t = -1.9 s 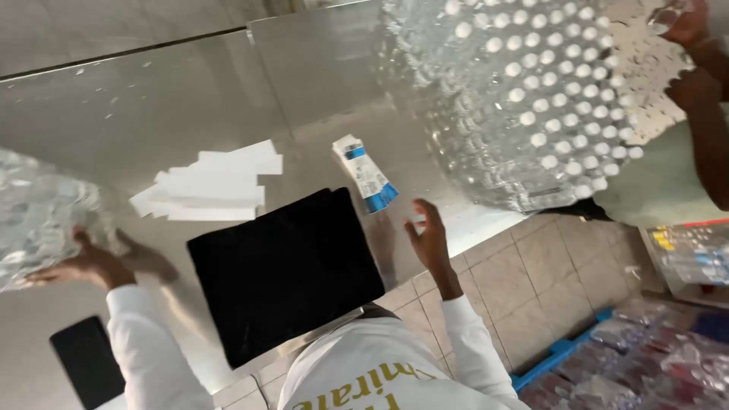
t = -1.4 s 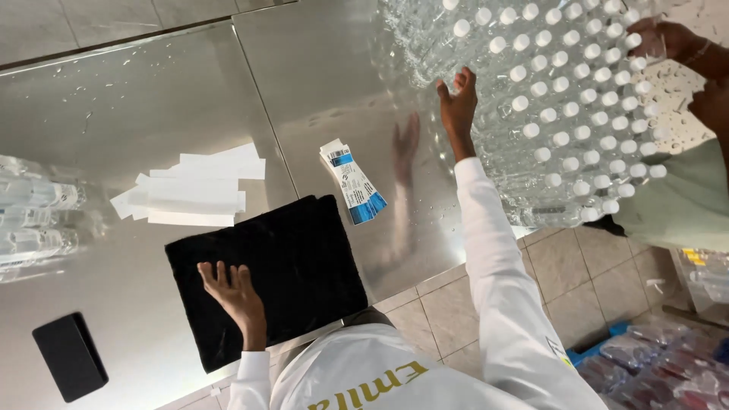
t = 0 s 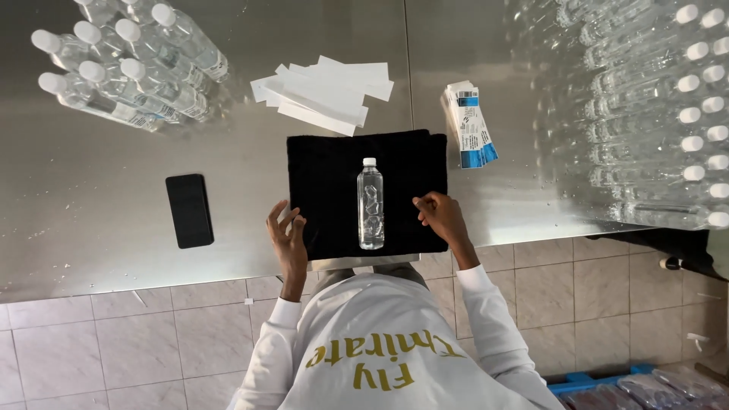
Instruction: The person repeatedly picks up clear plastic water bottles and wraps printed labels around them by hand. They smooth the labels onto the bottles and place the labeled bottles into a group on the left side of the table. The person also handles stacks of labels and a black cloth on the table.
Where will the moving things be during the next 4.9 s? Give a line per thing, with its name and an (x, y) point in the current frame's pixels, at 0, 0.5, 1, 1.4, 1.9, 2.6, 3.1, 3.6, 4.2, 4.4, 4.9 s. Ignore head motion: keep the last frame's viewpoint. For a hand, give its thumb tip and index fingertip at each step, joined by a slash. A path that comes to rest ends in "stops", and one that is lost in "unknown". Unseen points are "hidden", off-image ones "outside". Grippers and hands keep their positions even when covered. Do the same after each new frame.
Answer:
clear water bottle: (370, 205) (333, 207) (355, 202) (355, 202) (391, 193) stops
blue and white printed label: hidden hidden (473, 126) (474, 128) (480, 134) (422, 208) (417, 216) (360, 191) (384, 210) (391, 209) (408, 220)
left hand: (298, 216)/(285, 203) (326, 212)/(309, 195) (328, 203)/(308, 187) (359, 209)/(357, 194) (410, 224)/(412, 211) (405, 202)/(409, 198) (407, 208)/(410, 205) (326, 170)/(329, 169) (389, 201)/(396, 187) (369, 203)/(373, 189) (389, 190)/(406, 186)
right hand: (416, 200)/(418, 206) (430, 195)/(431, 202) (468, 179)/(470, 156) (470, 166)/(468, 155) (481, 166)/(480, 157) (412, 209)/(424, 189) (420, 203)/(422, 197) (392, 277)/(392, 281) (404, 203)/(407, 187) (419, 196)/(423, 184) (415, 198)/(422, 189)

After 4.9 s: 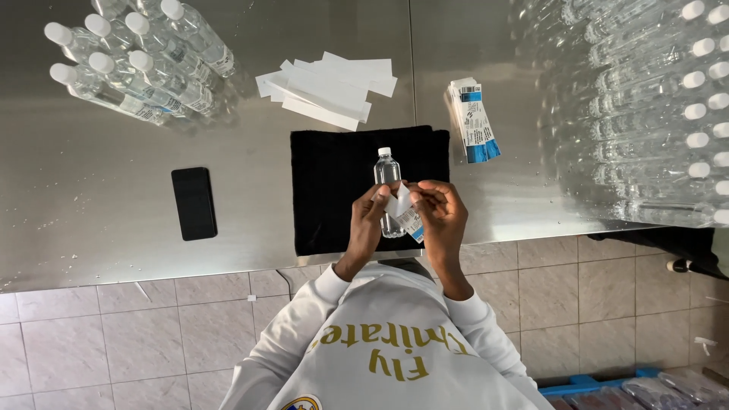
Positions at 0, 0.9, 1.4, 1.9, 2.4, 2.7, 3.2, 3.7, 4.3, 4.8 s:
blue and white printed label: (407, 214) (419, 172) (458, 164) (388, 187) (391, 217) (393, 219) (393, 218) (392, 219) (392, 217) (399, 215)
white label backing strip: hidden (386, 163) (284, 109) stops
left hand: (388, 184)/(406, 181) (373, 135)/(389, 141) (317, 131)/(323, 136) (368, 206)/(366, 195) (376, 222)/(377, 227) (380, 222)/(374, 223) (380, 223)/(375, 223) (380, 224)/(373, 224) (386, 217)/(381, 226) (342, 207)/(327, 179)
right hand: (414, 193)/(422, 184) (439, 172)/(448, 162) (467, 174)/(468, 157) (402, 215)/(393, 218) (411, 216)/(416, 210) (407, 216)/(411, 215) (407, 216)/(412, 214) (406, 216)/(411, 214) (396, 217)/(422, 212) (397, 231)/(430, 188)

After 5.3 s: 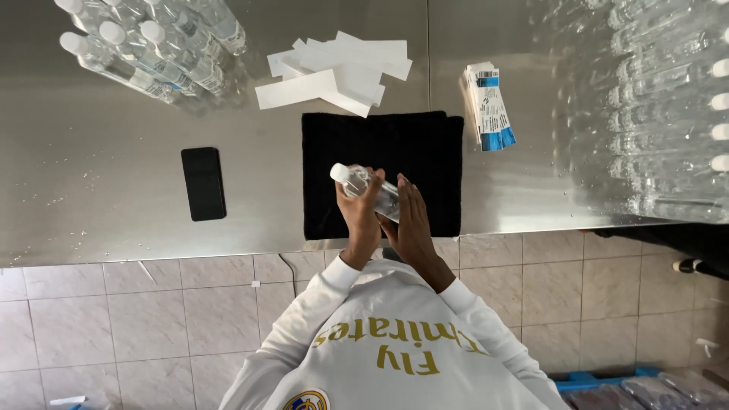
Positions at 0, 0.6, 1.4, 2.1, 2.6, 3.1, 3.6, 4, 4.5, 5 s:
clear water bottle: (370, 191) (367, 201) (326, 210) (194, 92) stops
clear water bottle: hidden hidden hidden hidden (664, 190) (641, 180) (433, 185) (360, 177) (379, 174) (404, 179)
blue and white printed label: (388, 202) (334, 199) (314, 215) (213, 99) stops
blue and white printed label: hidden hidden hidden hidden hidden hidden hidden (491, 109) (487, 108) (432, 148)
white label backing strip: (296, 90) (296, 90) (296, 90) (296, 90) (327, 62) (334, 53) stops
left hand: (385, 172)/(359, 165) (404, 225)/(367, 172) (345, 219)/(332, 190) (239, 89)/(176, 102) (354, 77)/(326, 62) (410, 170)/(400, 145) (377, 186)/(369, 166) (343, 202)/(331, 185) (375, 201)/(367, 183) (391, 183)/(397, 172)
right hand: (374, 215)/(397, 181) (357, 220)/(382, 178) (323, 233)/(325, 188) (456, 210)/(464, 192) (643, 185)/(687, 198) (617, 177)/(645, 193) (431, 187)/(446, 181) (467, 168)/(473, 158) (487, 147)/(485, 136) (463, 179)/(462, 172)

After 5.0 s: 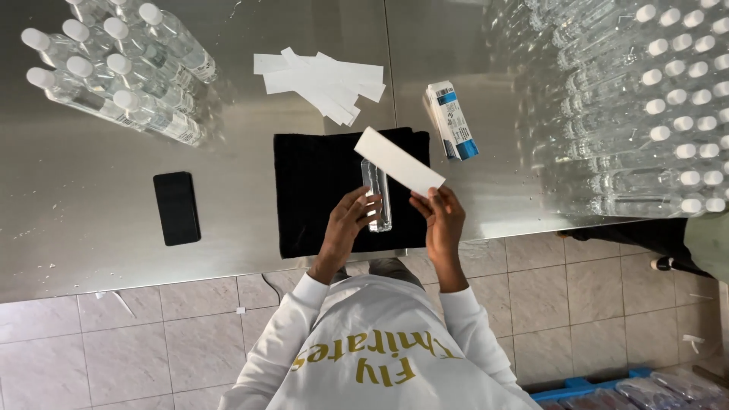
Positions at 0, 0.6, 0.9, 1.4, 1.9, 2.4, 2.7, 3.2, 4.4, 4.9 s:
blue and white printed label: (400, 162) (372, 198) (363, 203) (376, 214) (335, 193) (352, 212) (363, 215) (376, 209) (417, 163) (333, 166)
left hand: (362, 198)/(369, 187) (363, 198)/(369, 194) (358, 202)/(361, 197) (350, 205)/(354, 201) (320, 178)/(323, 175) (351, 200)/(355, 189) (368, 207)/(370, 192) (375, 202)/(393, 207) (385, 183)/(388, 170) (328, 190)/(326, 170)
right hand: (432, 190)/(431, 184) (367, 204)/(375, 183) (364, 213)/(370, 198) (401, 205)/(403, 203) (351, 335)/(320, 322) (383, 233)/(379, 217) (387, 211)/(388, 208) (377, 213)/(374, 211) (429, 171)/(423, 165) (371, 211)/(363, 207)

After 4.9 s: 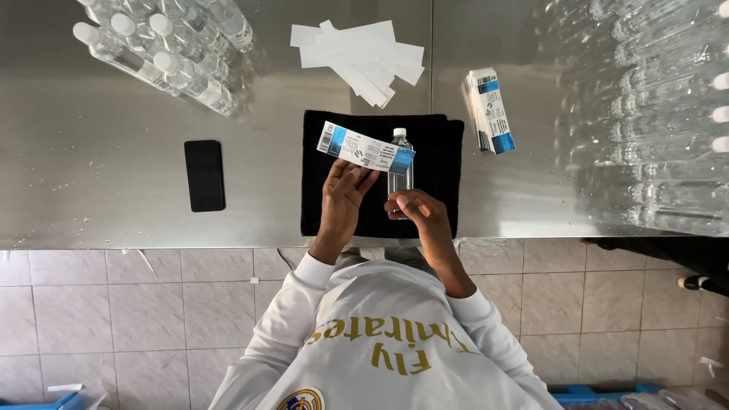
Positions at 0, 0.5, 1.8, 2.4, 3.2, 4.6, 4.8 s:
clear water bottle: (400, 174) (401, 172) (401, 172) (401, 172) (401, 173) (376, 184) (384, 188)
blue and white printed label: (366, 149) (391, 199) (405, 197) (403, 198) (401, 200) (394, 202) (400, 208)
left hand: (357, 173)/(357, 153) (388, 197)/(387, 174) (392, 193)/(383, 204) (389, 193)/(384, 199) (389, 197)/(383, 201) (397, 169)/(371, 164) (410, 182)/(382, 165)
right hand: (399, 199)/(390, 194) (414, 194)/(418, 180) (421, 194)/(425, 196) (418, 196)/(418, 198) (414, 198)/(415, 199) (381, 217)/(403, 185) (384, 219)/(404, 176)

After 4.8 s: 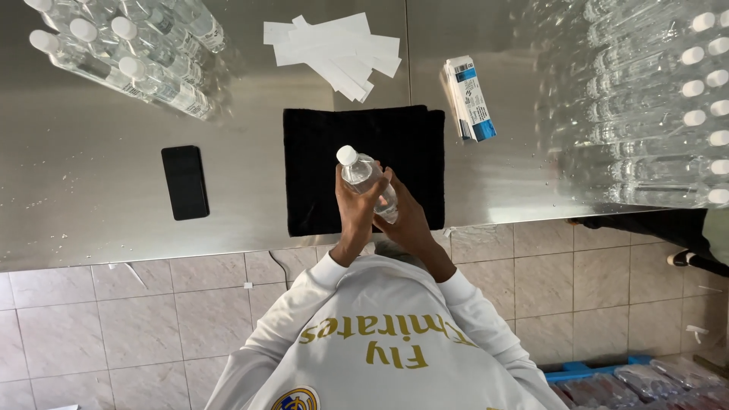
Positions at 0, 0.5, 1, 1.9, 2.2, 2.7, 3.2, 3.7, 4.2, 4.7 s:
clear water bottle: (367, 183) (408, 187) (410, 185) (298, 155) (210, 93) (202, 87) stops
clear water bottle: hidden hidden hidden hidden hidden hidden hidden hidden (665, 137) (551, 179)
blue and white printed label: (385, 203) (361, 184) (386, 191) (257, 119) (224, 101) (219, 97) stops
stack of printed labels: (468, 99) (468, 99) (468, 99) (468, 99) (463, 95) (457, 99) (470, 82) (458, 84) stops
left hand: (393, 175)/(364, 161) (434, 211)/(403, 150) (391, 206)/(382, 169) (331, 161)/(303, 152) (247, 91)/(192, 96) (245, 116)/(201, 119) (327, 170)/(303, 156) (369, 178)/(355, 159) (361, 174)/(352, 156) (355, 193)/(351, 180)
right hand: (371, 214)/(387, 170) (393, 204)/(406, 177) (383, 205)/(403, 169) (364, 187)/(361, 158) (458, 124)/(493, 100) (439, 102)/(469, 76) (464, 98)/(442, 86) (471, 107)/(458, 114) (668, 114)/(698, 107) (563, 151)/(565, 152)

